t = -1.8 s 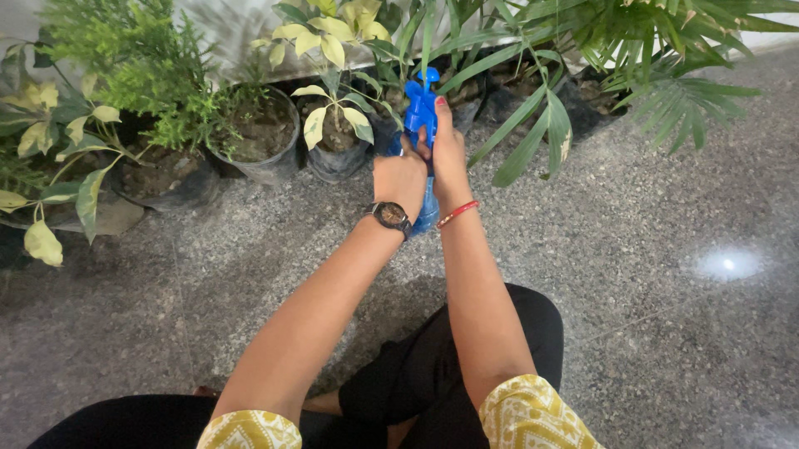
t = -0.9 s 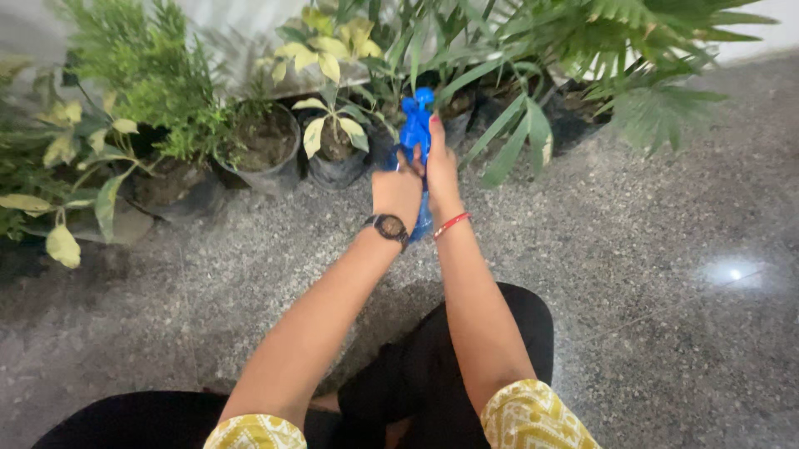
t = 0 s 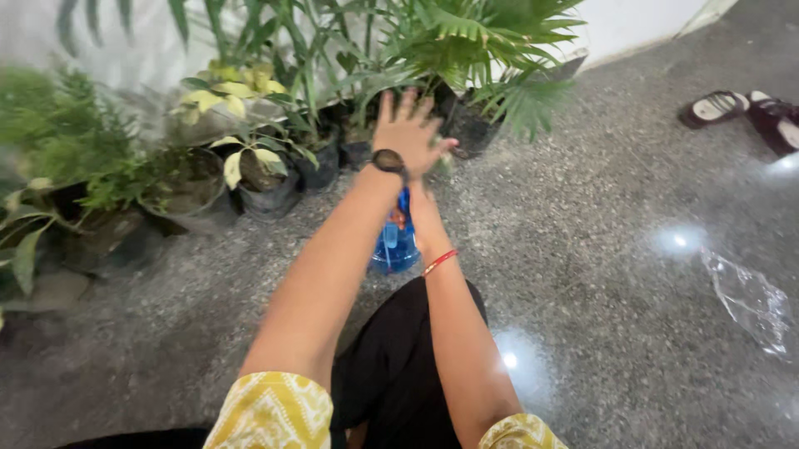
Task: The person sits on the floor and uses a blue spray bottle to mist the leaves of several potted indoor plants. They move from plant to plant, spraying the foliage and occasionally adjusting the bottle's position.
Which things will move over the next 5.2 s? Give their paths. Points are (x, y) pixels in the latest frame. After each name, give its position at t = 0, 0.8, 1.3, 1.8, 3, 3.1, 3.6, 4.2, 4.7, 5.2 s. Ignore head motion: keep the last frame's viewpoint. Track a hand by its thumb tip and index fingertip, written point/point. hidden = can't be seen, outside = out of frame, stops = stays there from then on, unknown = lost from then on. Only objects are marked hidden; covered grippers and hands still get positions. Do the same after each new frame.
blue spray bottle: (397, 222) (387, 190) (385, 177) (385, 171) (382, 176) (383, 176) (382, 183) stops
left hand: (454, 142)/(440, 115) (379, 194)/(372, 141) (388, 204)/(365, 143) (398, 192)/(358, 140) (387, 187)/(355, 146) (388, 188)/(357, 149) (384, 195)/(356, 159) (384, 201)/(351, 161) stops
right hand: (415, 172)/(400, 197) (400, 140)/(389, 171) (397, 125)/(389, 157) (390, 122)/(385, 151) (386, 123)/(382, 155) (387, 126)/(383, 156) (384, 130)/(379, 164) (386, 136)/(379, 169) stops

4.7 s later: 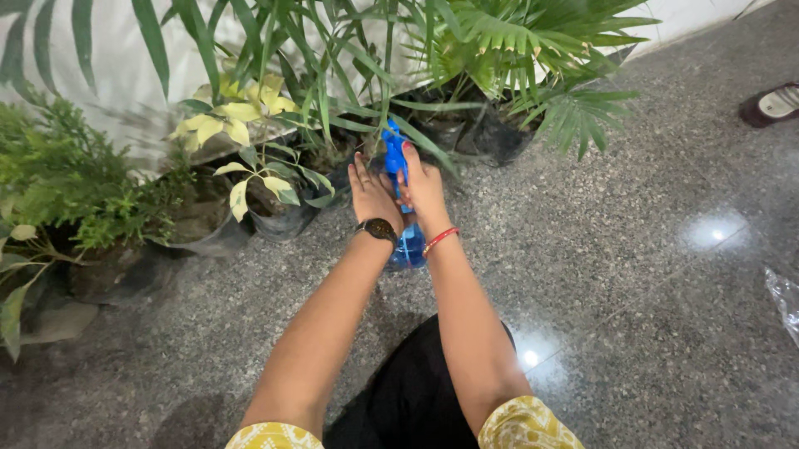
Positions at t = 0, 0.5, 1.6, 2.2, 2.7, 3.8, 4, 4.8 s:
blue spray bottle: (402, 200) (404, 196) (397, 195) (452, 173) (459, 166) (452, 172) stops
left hand: (409, 214)/(377, 166) (414, 214)/(375, 168) (409, 215)/(385, 166) (439, 169)/(423, 138) (445, 180)/(425, 139) (435, 179)/(423, 141) stops
right hand: (409, 145)/(403, 181) (412, 148)/(405, 179) (404, 145)/(397, 179) (479, 123)/(455, 157) (486, 122)/(464, 146) (478, 125)/(457, 151) stops

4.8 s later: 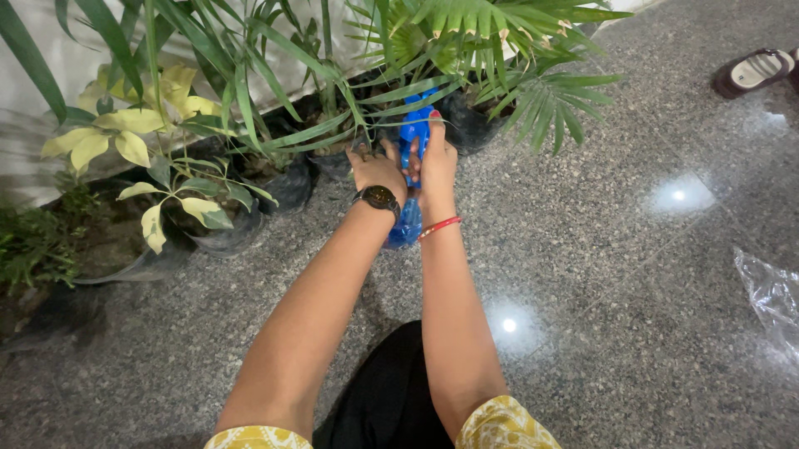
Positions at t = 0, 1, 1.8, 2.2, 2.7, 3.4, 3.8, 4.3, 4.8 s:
blue spray bottle: (411, 173) (410, 174) (408, 172) (409, 171) (425, 183) (499, 224) (494, 196) (481, 187) (483, 182)
left hand: (398, 176)/(383, 134) (397, 173)/(382, 135) (402, 184)/(382, 141) (396, 174)/(382, 141) (411, 197)/(397, 154) (581, 161)/(592, 131) (527, 127)/(498, 105) (509, 125)/(481, 115) (471, 103)/(467, 125)
right hand: (439, 118)/(415, 151) (437, 119)/(414, 153) (435, 121)/(414, 151) (434, 120)/(412, 155) (460, 142)/(431, 173) (536, 174)/(532, 164) (545, 162)/(512, 185) (513, 144)/(488, 157) (513, 139)/(491, 165)

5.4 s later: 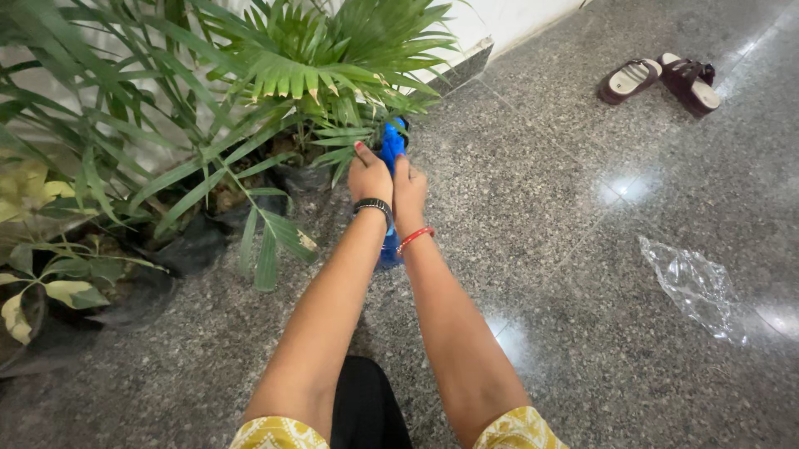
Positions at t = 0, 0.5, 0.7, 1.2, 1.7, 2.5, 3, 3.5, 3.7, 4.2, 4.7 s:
left hand: (358, 141)/(371, 159) (353, 146)/(365, 160) (353, 146)/(366, 161) (356, 147)/(370, 164) (363, 149)/(372, 163) (361, 150)/(372, 164) (368, 160)/(376, 172) (375, 166)/(378, 177) (375, 171)/(382, 195) (375, 200)/(384, 212) (367, 205)/(378, 209)
right hand: (401, 153)/(390, 177) (397, 155)/(379, 173) (396, 158)/(383, 178) (397, 156)/(380, 172) (398, 155)/(384, 179) (399, 159)/(388, 180) (404, 167)/(394, 190) (404, 164)/(392, 193) (407, 166)/(393, 193) (414, 167)/(399, 198) (399, 168)/(386, 196)

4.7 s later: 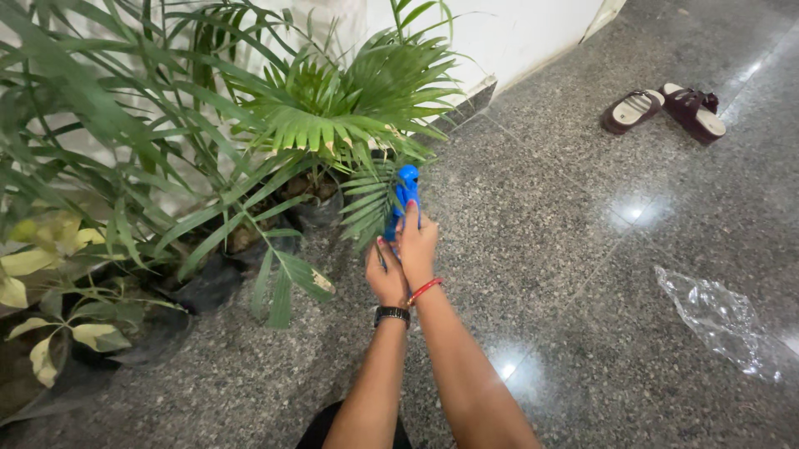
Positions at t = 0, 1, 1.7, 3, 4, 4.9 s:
blue spray bottle: (398, 234) (394, 234) (392, 235) (395, 233) (303, 274) outside
left hand: (382, 240)/(392, 243) (386, 244)/(381, 236) (382, 244)/(373, 229) (381, 247)/(377, 229) (280, 284)/(284, 258) outside
right hand: (413, 204)/(401, 231) (415, 203)/(402, 228) (408, 203)/(397, 230) (412, 211)/(399, 233) (309, 253)/(308, 285) outside

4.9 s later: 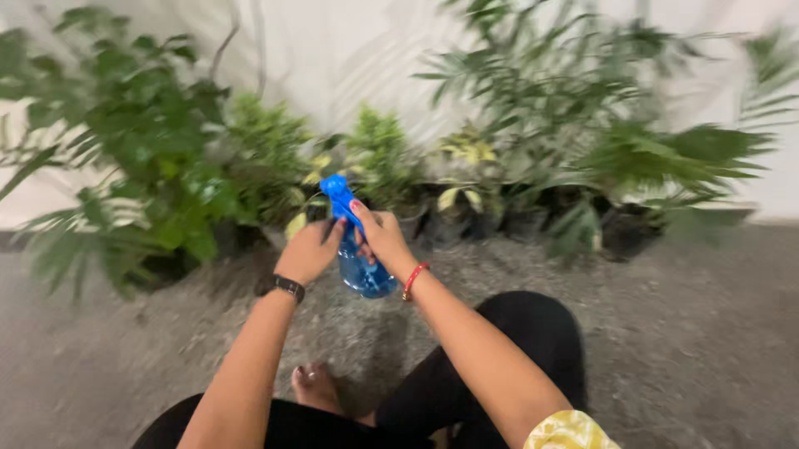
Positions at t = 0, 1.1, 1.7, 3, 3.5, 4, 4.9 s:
blue spray bottle: (357, 242) (192, 263) (189, 250) (190, 255) stops
left hand: (341, 222)/(337, 231) (110, 195)/(153, 186) (107, 233)/(118, 212) (128, 238)/(133, 223) (131, 239)/(136, 223) (135, 234)/(147, 217) (148, 228)/(158, 222)
right hand: (357, 203)/(361, 240) (185, 221)/(191, 251) (182, 213)/(190, 243) (173, 214)/(183, 240) (174, 213)/(184, 242) (174, 214)/(185, 244) (177, 229)/(178, 252)

